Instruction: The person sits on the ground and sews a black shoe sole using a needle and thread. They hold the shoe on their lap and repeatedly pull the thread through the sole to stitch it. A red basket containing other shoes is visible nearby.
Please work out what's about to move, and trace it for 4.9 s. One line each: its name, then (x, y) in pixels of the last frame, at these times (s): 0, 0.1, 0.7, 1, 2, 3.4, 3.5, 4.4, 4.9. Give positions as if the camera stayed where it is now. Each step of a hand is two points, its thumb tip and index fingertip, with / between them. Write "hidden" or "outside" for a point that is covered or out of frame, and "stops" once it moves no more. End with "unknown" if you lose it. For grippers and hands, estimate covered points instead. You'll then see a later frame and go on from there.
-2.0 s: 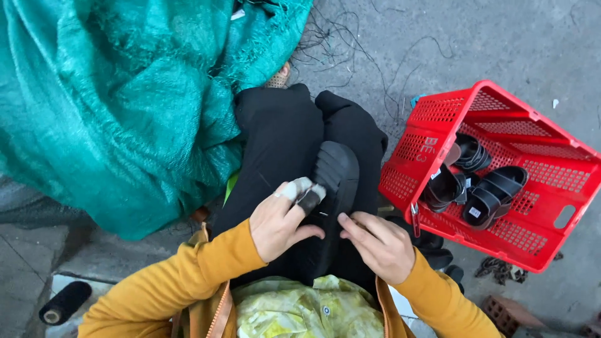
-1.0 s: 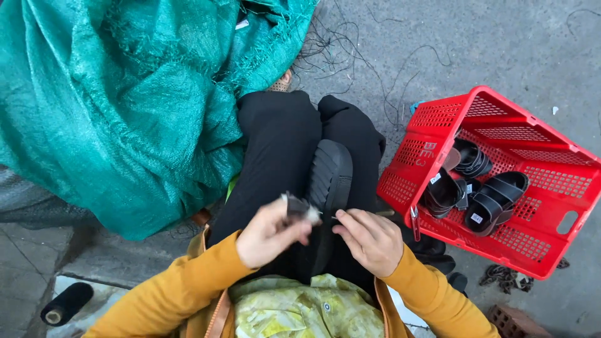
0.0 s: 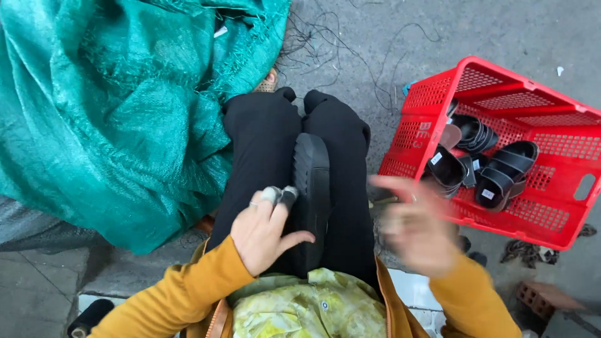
wooden-handled sewing awl: (387, 218) (335, 216) (343, 212) (343, 206) (350, 213) (345, 205) (344, 200) (330, 204) (347, 216)
black sewing thread: hidden hidden (267, 176) (253, 167) hidden (280, 170) (288, 182) (233, 193) (251, 187)
left hand: (313, 239)/(294, 202) (308, 235)/(289, 218) (257, 126)/(249, 113) (309, 221)/(301, 177) (307, 219)/(307, 198) (248, 108)/(243, 107) (247, 137)/(267, 122) (295, 223)/(303, 206) (315, 215)/(317, 214)
right hand: (444, 222)/(390, 189) (338, 243)/(338, 197) (344, 218)/(323, 201) (346, 211)/(321, 195) (359, 222)/(337, 202) (340, 213)/(326, 193) (346, 207)/(325, 190) (330, 212)/(327, 196) (360, 221)/(346, 207)

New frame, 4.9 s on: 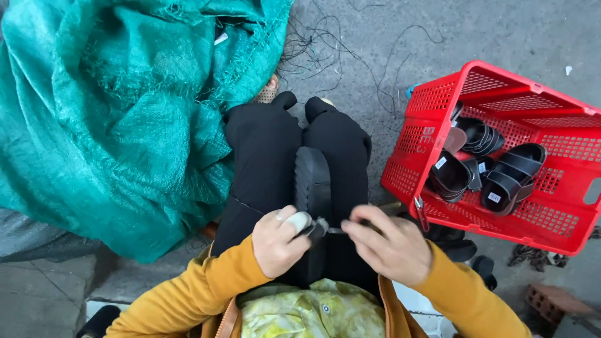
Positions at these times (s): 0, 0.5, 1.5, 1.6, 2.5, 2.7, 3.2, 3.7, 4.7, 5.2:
wooden-handled sewing awl: (347, 230) (364, 212) (346, 211) (334, 208) (332, 212) (334, 210) (387, 213) (374, 209) (347, 203) (329, 202)
black sewing thread: (248, 205) (326, 210) (244, 185) (246, 184) (242, 209) (241, 214) (343, 214) (342, 215) (278, 187) (249, 174)
left hand: (315, 231)/(317, 232) (307, 232)/(290, 211) (309, 220)/(302, 185) (308, 221)/(303, 187) (315, 233)/(303, 192) (308, 246)/(296, 241) (319, 232)/(322, 205) (318, 233)/(315, 232) (276, 178)/(285, 148) (310, 218)/(304, 181)
right hand: (361, 235)/(346, 222) (359, 232)/(372, 220) (349, 218)/(324, 199) (343, 219)/(323, 199) (335, 221)/(327, 208) (341, 224)/(331, 207) (383, 234)/(356, 214) (433, 244)/(434, 226) (348, 211)/(327, 195) (340, 215)/(323, 196)

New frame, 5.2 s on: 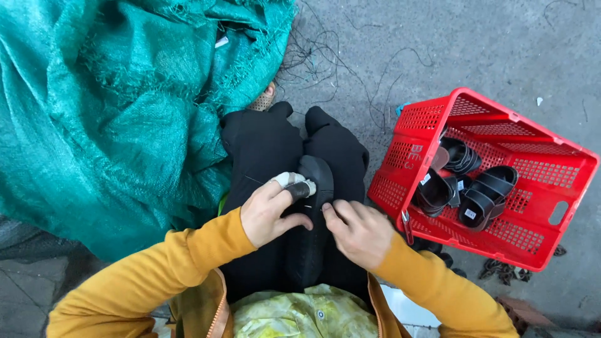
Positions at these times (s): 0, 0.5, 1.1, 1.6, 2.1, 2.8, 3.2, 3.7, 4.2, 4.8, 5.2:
black shoe sole: (313, 218) (314, 224) (313, 214) (312, 218) (311, 213) (304, 215) (309, 220) (309, 221) (311, 218) (316, 204) (316, 198)
wooden-handled sewing awl: (331, 211) (331, 219) (345, 228) (353, 220) (348, 228) (328, 207) (335, 214) (329, 213) (355, 222) (356, 226) (357, 228)
black sewing thread: (254, 179) (252, 188) (250, 200) (324, 220) (293, 199) (248, 169) hidden hidden hidden (348, 197) (318, 185)
left hand: (311, 227)/(309, 190) (302, 234)/(303, 219) (318, 232)/(321, 229) (308, 235)/(290, 207) (290, 100)/(288, 127) (309, 216)/(304, 186) (311, 229)/(311, 185) (309, 229)/(297, 205) (305, 225)/(310, 206) (315, 220)/(317, 213) (309, 203)/(305, 210)
right hand: (340, 224)/(325, 205) (332, 231)/(331, 216) (355, 235)/(342, 221) (343, 239)/(354, 228) (335, 221)/(328, 207) (330, 214)/(315, 201) (338, 227)/(324, 209) (330, 222)/(326, 208) (361, 227)/(349, 223) (433, 209)/(433, 191) (347, 225)/(339, 216)

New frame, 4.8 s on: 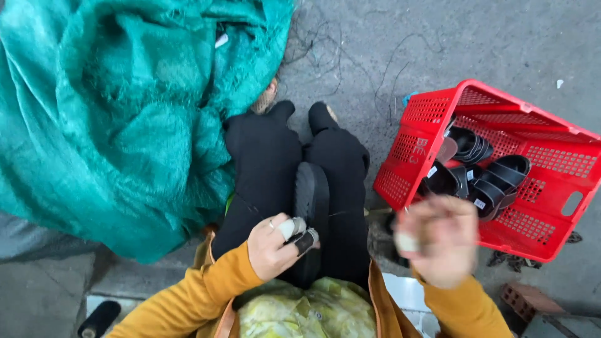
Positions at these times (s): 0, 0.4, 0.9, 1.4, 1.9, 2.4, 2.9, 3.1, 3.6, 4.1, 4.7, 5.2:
black shoe sole: (312, 218) (311, 214) (305, 220) (303, 222) (305, 221) (307, 224) (311, 212) (309, 218) (302, 220) stops
wooden-handled sewing awl: (355, 238) (355, 241) (347, 216) (338, 211) (330, 213) (343, 211) (358, 208) (364, 207) (348, 219) (344, 200) (330, 199) (326, 201)
black sewing thread: (344, 212) (313, 199) (281, 186) (247, 172) (247, 180) (248, 190) (248, 200) (261, 187) (291, 158) (240, 156) (235, 167) (238, 174)
left hand: (312, 234)/(313, 228) (304, 220)/(300, 226) (231, 122)/(236, 105) (304, 224)/(301, 193) (303, 235)/(290, 223) (311, 221)/(312, 205) (311, 225)/(312, 227) (312, 229)/(304, 203) (288, 109)/(295, 127) (299, 216)/(297, 182) (302, 219)/(298, 191) (298, 234)/(288, 225)
right hand: (433, 226)/(433, 207) (345, 237)/(337, 229) (347, 222)/(327, 205) (345, 220)/(320, 200) (330, 223)/(328, 205) (366, 226)/(340, 204) (388, 228)/(384, 219) (366, 227)/(357, 182) (332, 218)/(322, 213) (345, 207)/(322, 192) (348, 213)/(316, 192) (330, 211)/(327, 192)

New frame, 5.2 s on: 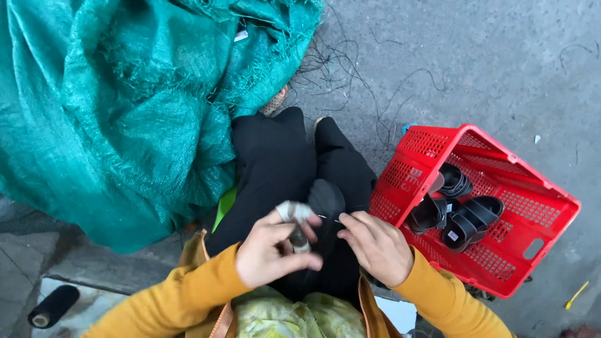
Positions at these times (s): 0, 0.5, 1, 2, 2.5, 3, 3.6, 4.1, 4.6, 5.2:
wooden-handled sewing awl: (342, 223) hidden hidden (363, 258) (361, 235) (349, 229) (342, 230) (355, 236) (338, 230) (401, 243)
black sewing thread: (261, 183) (265, 193) (269, 203) (292, 198) (303, 195) (273, 177) hidden hidden hidden (348, 227)
left hand: (317, 255)/(307, 245) (325, 232)/(327, 209) (326, 239)/(320, 246) (322, 202)/(336, 204) (271, 132)/(275, 121) (320, 237)/(328, 203) (313, 259)/(302, 249) (323, 241)/(320, 198) (302, 257)/(303, 254) (319, 238)/(324, 219)
right hand: (344, 233)/(345, 215) (385, 238)/(360, 215) (396, 254)/(390, 237) (347, 249)/(345, 241) (359, 239)/(347, 221) (354, 242)/(341, 216) (338, 240)/(341, 221) (355, 240)/(332, 220) (337, 237)/(341, 224) (399, 251)/(373, 224)

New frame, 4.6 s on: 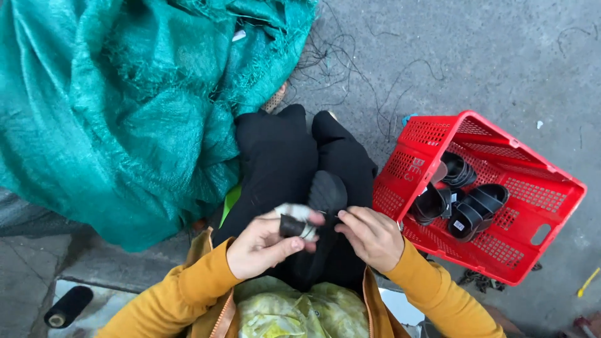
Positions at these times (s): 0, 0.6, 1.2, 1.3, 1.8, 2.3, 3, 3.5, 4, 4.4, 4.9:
black shoe sole: (321, 225) (317, 222) (321, 217) (322, 218) (320, 218) (317, 222) (314, 223) (319, 217) (319, 217) (320, 241) (317, 226)
wooden-handled sewing awl: (340, 218) (404, 227) (359, 206) (359, 212) (351, 202) (348, 260) (373, 263) (417, 218) (399, 216) (380, 214) (346, 211)
black sewing thread: hidden (349, 214) hidden hidden hidden (273, 189) (332, 228) hidden hidden hidden (357, 198)
red-handled thread snips: (403, 229) (403, 229) (403, 229) (403, 229) (403, 229) (403, 229) (403, 229) (403, 223) (396, 218) (346, 243) (341, 202)
left hand: (303, 244)/(305, 240) (321, 226)/(324, 206) (317, 219)/(315, 202) (315, 214)/(312, 199) (317, 214)/(315, 202) (197, 163)/(198, 151) (307, 224)/(303, 197) (245, 159)/(241, 140) (355, 212)/(355, 202) (356, 214)/(365, 204) (353, 216)/(354, 205)
right hand: (339, 225)/(342, 211) (402, 236)/(374, 210) (342, 210)/(344, 206) (345, 214)/(346, 215) (333, 205)/(336, 202) (343, 264)/(342, 265) (361, 263)/(348, 244) (407, 221)/(415, 212) (394, 223)/(398, 218) (364, 241)/(359, 229) (334, 210)/(341, 199)

